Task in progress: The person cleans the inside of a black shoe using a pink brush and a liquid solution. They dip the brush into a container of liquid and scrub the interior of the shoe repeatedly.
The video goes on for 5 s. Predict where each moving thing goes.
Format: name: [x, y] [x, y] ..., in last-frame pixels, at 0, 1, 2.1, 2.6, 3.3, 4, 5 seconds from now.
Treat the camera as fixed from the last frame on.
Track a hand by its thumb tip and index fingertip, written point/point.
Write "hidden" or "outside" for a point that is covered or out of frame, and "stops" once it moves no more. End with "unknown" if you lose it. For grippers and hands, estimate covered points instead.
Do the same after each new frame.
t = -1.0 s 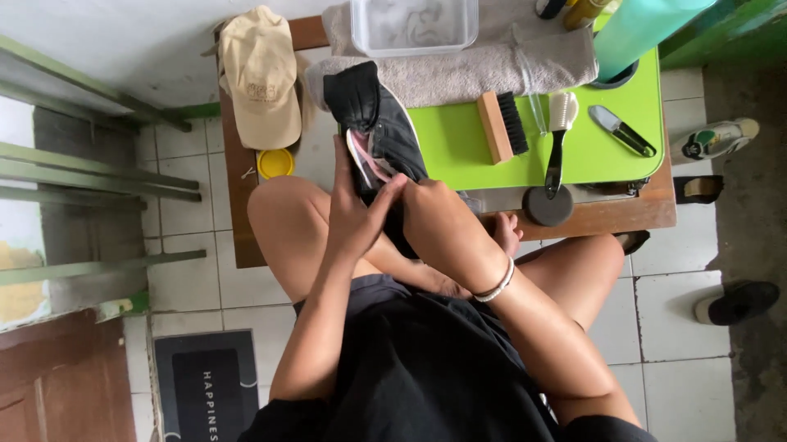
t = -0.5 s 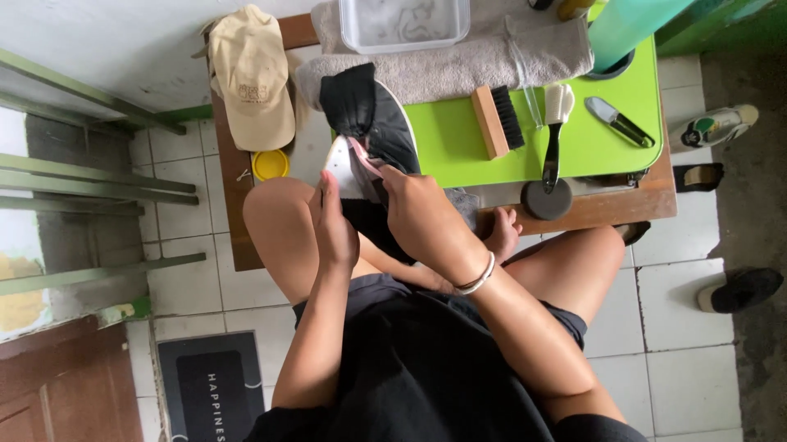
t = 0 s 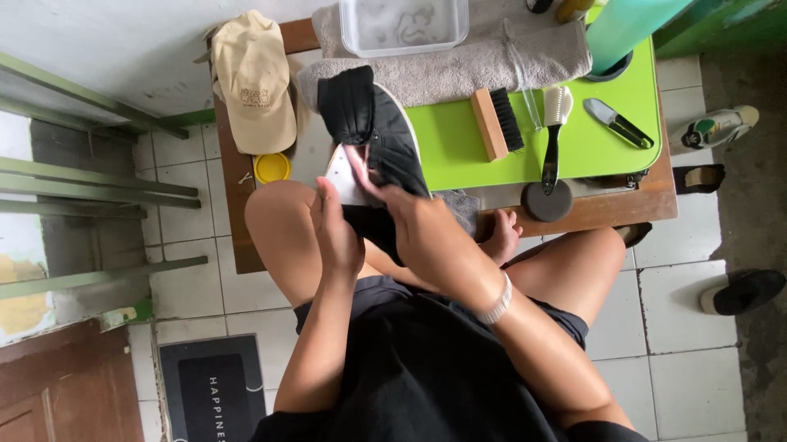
black shoe: [376, 162] [370, 172] [377, 181] [358, 173] [368, 168] [364, 164] [366, 171]
pink brush with white bristles: [365, 179] [356, 203] [387, 218] [360, 146] [439, 108] [377, 167] [370, 167]
left hand: [321, 176]/[348, 160] [295, 182]/[328, 151] [306, 172]/[323, 148] [299, 159]/[313, 130] [319, 168]/[321, 125] [328, 167]/[331, 127] [320, 117]/[320, 101]
right hand: [392, 205]/[371, 194] [408, 252]/[388, 230] [441, 261]/[425, 245] [373, 229]/[399, 200] [422, 180]/[445, 178] [433, 210]/[416, 182] [406, 203]/[390, 184]

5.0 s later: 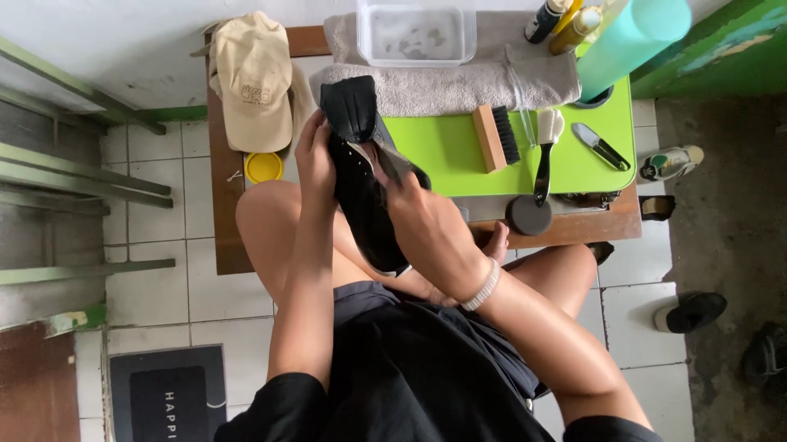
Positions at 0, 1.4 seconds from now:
left hand: [325, 119]/[324, 105] [349, 189]/[357, 145]
right hand: [410, 205]/[395, 186] [431, 206]/[409, 186]

